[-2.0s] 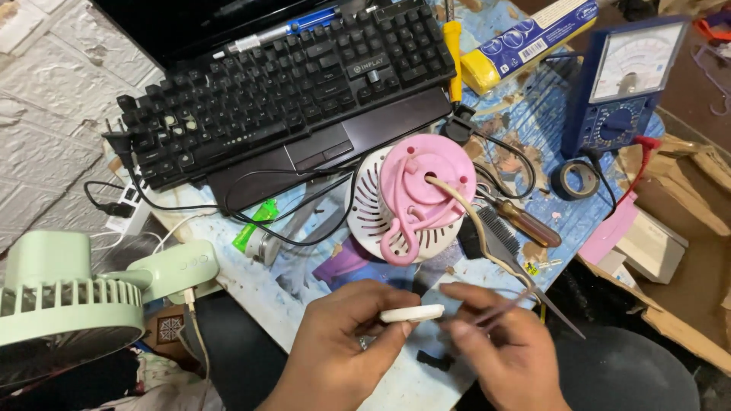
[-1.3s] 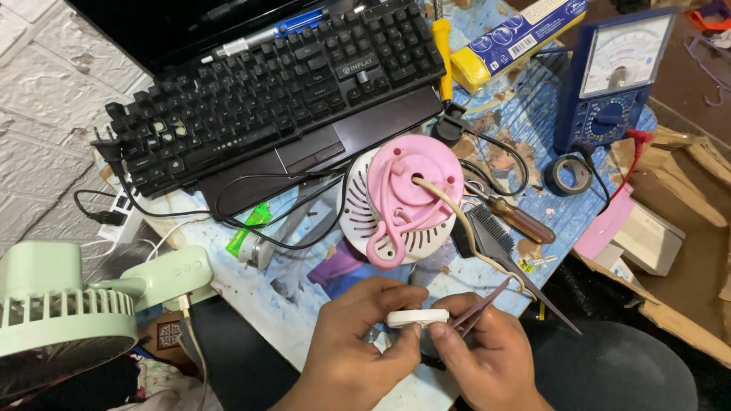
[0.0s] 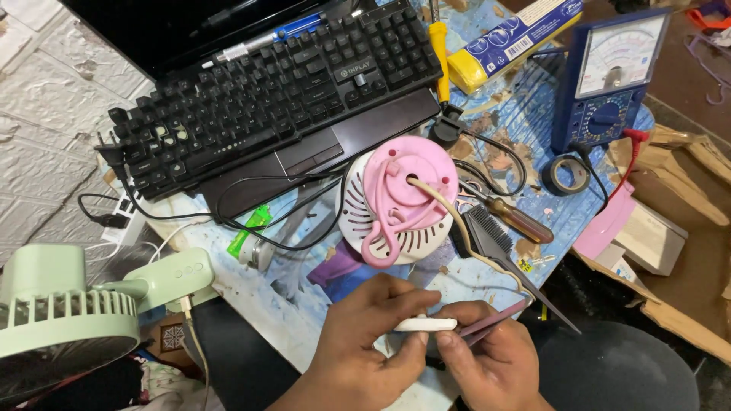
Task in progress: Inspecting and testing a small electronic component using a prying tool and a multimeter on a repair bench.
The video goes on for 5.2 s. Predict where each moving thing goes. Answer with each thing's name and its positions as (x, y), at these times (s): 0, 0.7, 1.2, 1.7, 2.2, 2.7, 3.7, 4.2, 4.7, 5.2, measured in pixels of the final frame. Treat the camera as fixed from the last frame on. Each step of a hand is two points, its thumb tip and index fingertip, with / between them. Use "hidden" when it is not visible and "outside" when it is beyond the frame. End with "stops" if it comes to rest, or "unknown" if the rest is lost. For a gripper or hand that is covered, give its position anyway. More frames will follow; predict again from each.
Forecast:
small white switch housing: (425, 324) (430, 330) (441, 330) (434, 333) (439, 339) (442, 336) (441, 332) (458, 350) (458, 362) (456, 367)
pink tweezers: (491, 321) (501, 324) (512, 320) (504, 327) (502, 333) (511, 329) (510, 321) (522, 352) (534, 375) (533, 394)
left hand: (418, 333)/(435, 297) (427, 340)/(428, 316) (426, 346)/(440, 317) (428, 351)/(434, 320) (432, 345)/(430, 331) (437, 356)/(434, 315) (428, 350)/(441, 316) (421, 347)/(445, 322) (440, 364)/(441, 346) (430, 359)/(440, 355)
right hand: (445, 332)/(435, 319) (453, 338)/(443, 323) (465, 336)/(450, 325) (457, 338)/(447, 322) (457, 344)/(446, 329) (462, 341)/(450, 325) (464, 335)/(450, 320) (461, 358)/(457, 328) (464, 367)/(459, 348) (465, 373)/(459, 356)

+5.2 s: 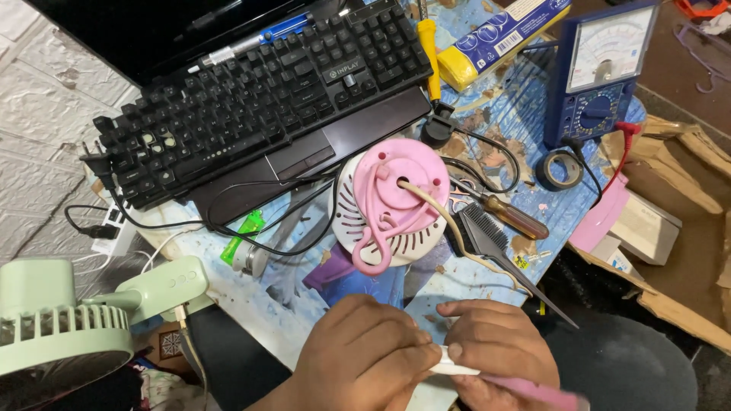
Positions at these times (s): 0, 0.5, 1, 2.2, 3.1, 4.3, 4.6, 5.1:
small white switch housing: (449, 365) (451, 365) (438, 335) (446, 334) (438, 337) (437, 315) (428, 307) (433, 309)
pink tweezers: (525, 389) (535, 374) (517, 331) (526, 322) (497, 310) (509, 300) (540, 334) (538, 327)
left hand: (422, 358)/(433, 353) (429, 360)/(440, 346) (430, 343)/(434, 319) (443, 348)/(444, 323) (440, 340)/(420, 343) (435, 332)/(422, 328) (427, 325)/(404, 328) (433, 330)/(411, 327)
right hand: (458, 370)/(452, 354) (460, 370)/(457, 348) (466, 346)/(453, 328) (474, 338)/(461, 327) (458, 337)/(448, 334) (462, 321)/(454, 296) (478, 323)/(482, 308) (481, 318)/(485, 314)

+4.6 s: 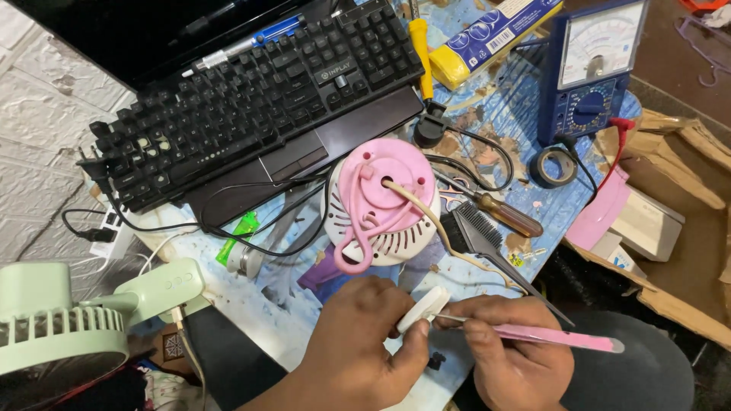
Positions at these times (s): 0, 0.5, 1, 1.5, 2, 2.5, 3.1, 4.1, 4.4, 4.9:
small white switch housing: (423, 309) (429, 311) (421, 309) (417, 312) (417, 317) (425, 315) (443, 341) (444, 345) (437, 345) (429, 332)
pink tweezers: (535, 335) (533, 328) (521, 316) (520, 293) (499, 308) (506, 318) (536, 362) (536, 365) (533, 371) (514, 368)
left hand: (422, 327)/(400, 330) (428, 332)/(407, 329) (423, 332)/(402, 328) (421, 331)/(388, 340) (414, 334)/(411, 303) (412, 331)/(424, 304) (414, 345)/(428, 319) (409, 358)/(422, 343) (423, 363)/(417, 348) (419, 345)/(437, 301)
right hand: (472, 325)/(477, 310) (475, 320)/(480, 316) (469, 308)/(471, 304) (479, 299)/(477, 308) (447, 314)/(435, 307) (448, 319)/(437, 296) (464, 356)/(450, 334) (462, 357)/(454, 325) (453, 359)/(449, 341) (444, 344)/(444, 313)

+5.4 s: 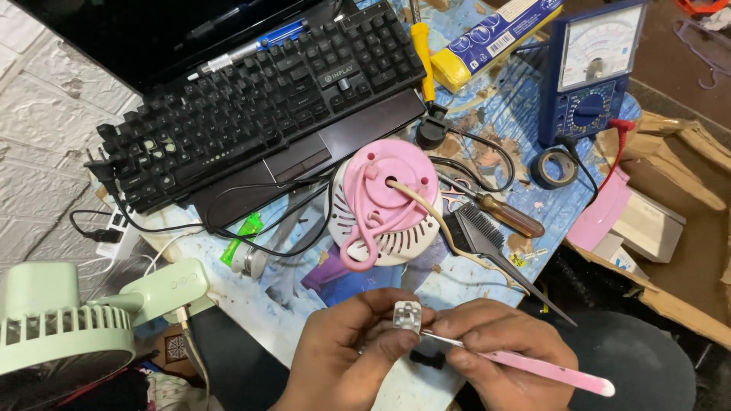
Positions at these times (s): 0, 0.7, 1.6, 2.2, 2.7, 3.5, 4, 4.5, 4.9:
small white switch housing: (407, 316) (419, 325) (422, 318) (427, 317) (419, 302) (418, 296) (389, 305) (368, 307) (369, 307)
pink tweezers: (521, 362) (511, 331) (509, 319) (514, 320) (509, 307) (498, 303) (485, 311) (410, 288) (390, 268)
left hand: (413, 334)/(415, 303) (434, 336)/(433, 314) (429, 331)/(428, 305) (431, 323)/(439, 316) (420, 323)/(423, 278) (417, 316)/(420, 276) (399, 322)/(400, 288) (368, 316)/(374, 290) (372, 318)/(377, 289)
right hand: (456, 352)/(468, 337) (455, 337)/(466, 329) (455, 328)/(468, 317) (455, 323)/(469, 314) (461, 316)/(472, 311) (438, 311)/(452, 311) (434, 324)/(436, 306) (431, 315)/(427, 287) (418, 303)/(409, 274)

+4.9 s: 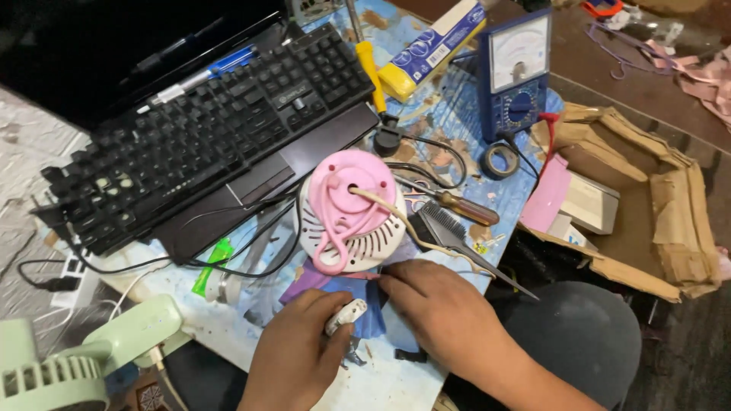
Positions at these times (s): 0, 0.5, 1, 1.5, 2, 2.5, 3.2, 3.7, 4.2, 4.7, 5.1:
small white switch housing: (346, 316) (339, 306) (331, 308) stops
pink tweezers: (361, 275) (373, 289) stops
left hand: (350, 327)/(351, 298) (342, 327)/(331, 290) (575, 391)/(570, 335) (562, 279)/(559, 277) (575, 244)/(586, 230) (538, 295)/(544, 294) (513, 294)/(516, 303) (538, 281)/(550, 267) (635, 225)/(618, 240) (727, 81)/outside (639, 281)/(594, 266)
right hand: (391, 305)/(379, 278) (549, 222)/(556, 201) (545, 206)/(541, 216) (556, 205)/(549, 200) (568, 271)/(565, 281) (559, 281)/(555, 288) (588, 244)/(577, 237) (726, 164)/(718, 164) (701, 210)/(605, 230) (575, 258)/(562, 263) outside

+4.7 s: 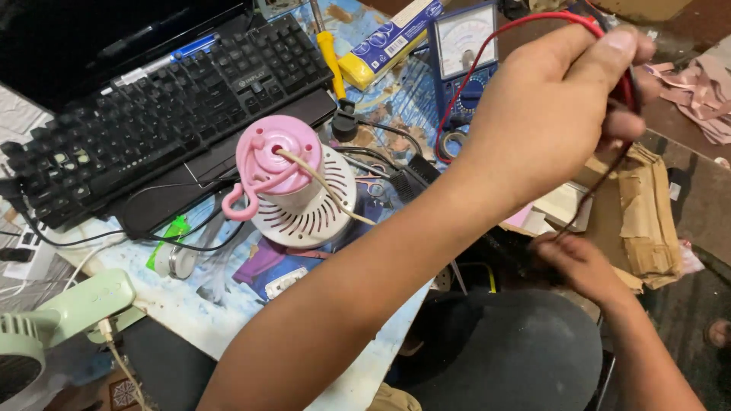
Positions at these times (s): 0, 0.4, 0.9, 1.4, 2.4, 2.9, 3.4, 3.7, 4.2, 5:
test probe with red lead: hidden hidden hidden (524, 104) (546, 119) (634, 325) (457, 372) (415, 383) (341, 325) (313, 352)
test probe with black lead: hidden hidden hidden (516, 102) (544, 112) (622, 301) (451, 349) (390, 382) (238, 387) (306, 319)
left hand: (621, 39)/(653, 57) (570, 246)/(537, 238) (478, 117)/(414, 90) (455, 124)/(441, 121) (484, 125)/(429, 76) (589, 351)/(574, 373) (398, 374)/(400, 364) (366, 385)/(373, 356) (245, 342)/(252, 330) (287, 337)/(299, 320)
right hand: (541, 246)/(531, 252) (727, 168)/(725, 168) (519, 96)/(502, 86) (492, 108)/(476, 97) (545, 137)/(550, 119) (630, 278)/(613, 278) (485, 337)/(464, 325) (387, 377)/(383, 359) (337, 344)/(333, 327) (303, 372)/(293, 357)

